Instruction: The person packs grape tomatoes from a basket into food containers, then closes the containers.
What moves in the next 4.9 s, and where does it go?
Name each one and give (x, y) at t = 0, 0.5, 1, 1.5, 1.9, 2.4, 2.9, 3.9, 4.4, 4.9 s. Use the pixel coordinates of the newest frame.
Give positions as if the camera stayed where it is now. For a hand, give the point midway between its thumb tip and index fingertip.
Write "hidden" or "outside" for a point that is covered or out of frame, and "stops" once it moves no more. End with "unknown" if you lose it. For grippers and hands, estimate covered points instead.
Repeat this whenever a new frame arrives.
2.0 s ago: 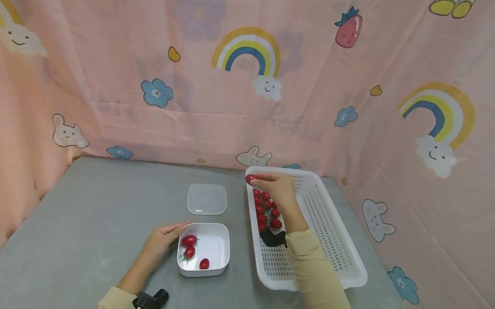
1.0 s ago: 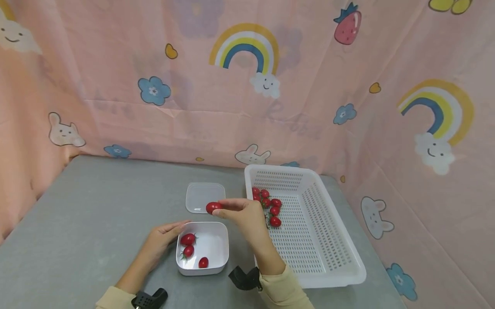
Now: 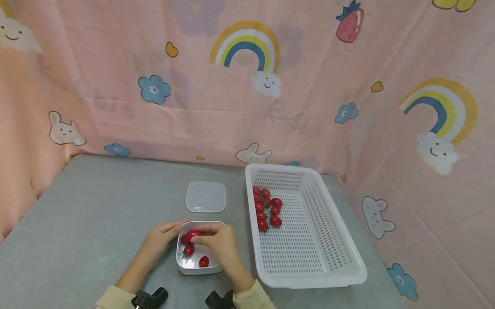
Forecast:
red grape tomato: (193, 235) (186, 242) (186, 243) (189, 251) stops
right hand: (202, 233) (195, 240) (195, 240) (202, 218) (219, 195) (252, 174) (270, 171) (276, 181) (275, 187) (273, 190)

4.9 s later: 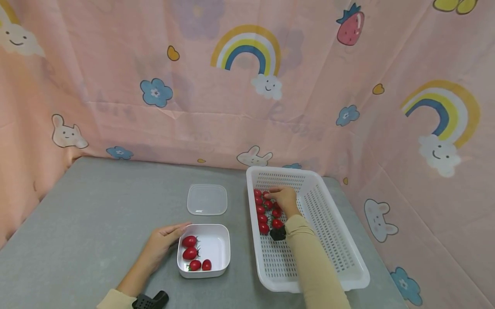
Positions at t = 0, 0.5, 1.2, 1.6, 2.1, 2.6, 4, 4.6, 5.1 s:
red grape tomato: (267, 196) (269, 191) (266, 178) (257, 181) (238, 191) (218, 202) (193, 239) (188, 243) (186, 249)
right hand: (274, 192) (277, 190) (275, 177) (266, 179) (248, 189) (228, 200) (200, 237) (196, 240) (214, 213)

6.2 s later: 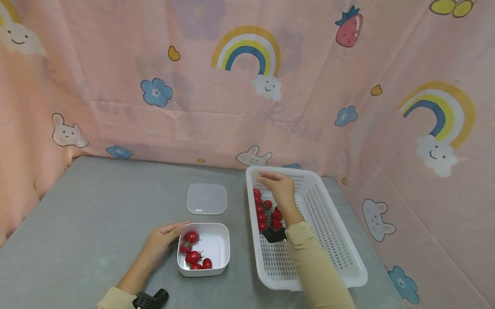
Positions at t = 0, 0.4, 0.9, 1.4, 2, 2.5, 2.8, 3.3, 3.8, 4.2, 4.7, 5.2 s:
red grape tomato: (257, 193) (257, 193) (257, 193) (257, 193) (257, 192) (261, 182) (262, 177) (256, 176) (243, 183) (231, 189) (220, 198) (213, 206)
right hand: (267, 175) (269, 179) (266, 185) (264, 188) (264, 190) (270, 180) (272, 174) (266, 173) (253, 179) (242, 186) (230, 195) (223, 203)

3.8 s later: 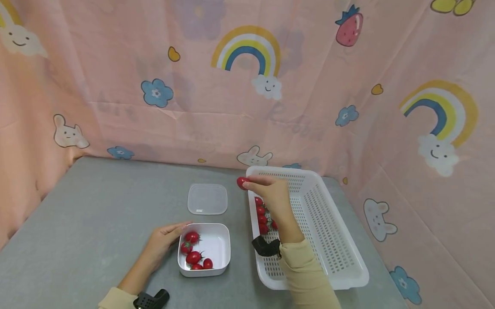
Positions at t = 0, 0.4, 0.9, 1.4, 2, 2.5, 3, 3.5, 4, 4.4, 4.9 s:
red grape tomato: (243, 183) (231, 189) (220, 198) (213, 207) (204, 224) (199, 237) (197, 241) (197, 243) (198, 243) (201, 244) (206, 242)
right hand: (253, 179) (242, 186) (230, 196) (223, 204) (213, 220) (207, 232) (204, 239) (204, 241) (206, 242) (206, 241) (208, 218)

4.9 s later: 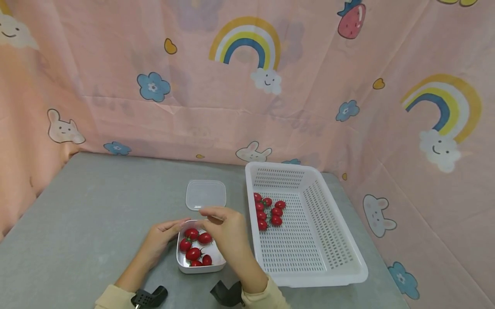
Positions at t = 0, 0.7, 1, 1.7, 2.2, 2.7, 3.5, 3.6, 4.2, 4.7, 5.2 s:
red grape tomato: (280, 204) (280, 204) (280, 204) (280, 204) (280, 204) (280, 204) (278, 201) (279, 200) (278, 188) (275, 185) (262, 188)
right hand: (206, 215) (262, 175) (278, 173) (289, 185) (290, 193) (288, 198) (287, 198) (287, 197) (287, 185) (284, 183) (271, 184)

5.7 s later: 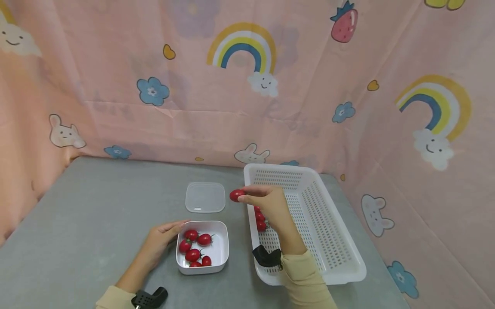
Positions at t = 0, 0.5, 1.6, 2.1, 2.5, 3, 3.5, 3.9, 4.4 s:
red grape tomato: (237, 196) (221, 205) (200, 234) (198, 239) (197, 240) (197, 240) (205, 245) stops
right hand: (248, 193) (232, 203) (209, 229) (205, 236) (204, 238) (205, 237) (211, 212) (244, 185) (269, 175)

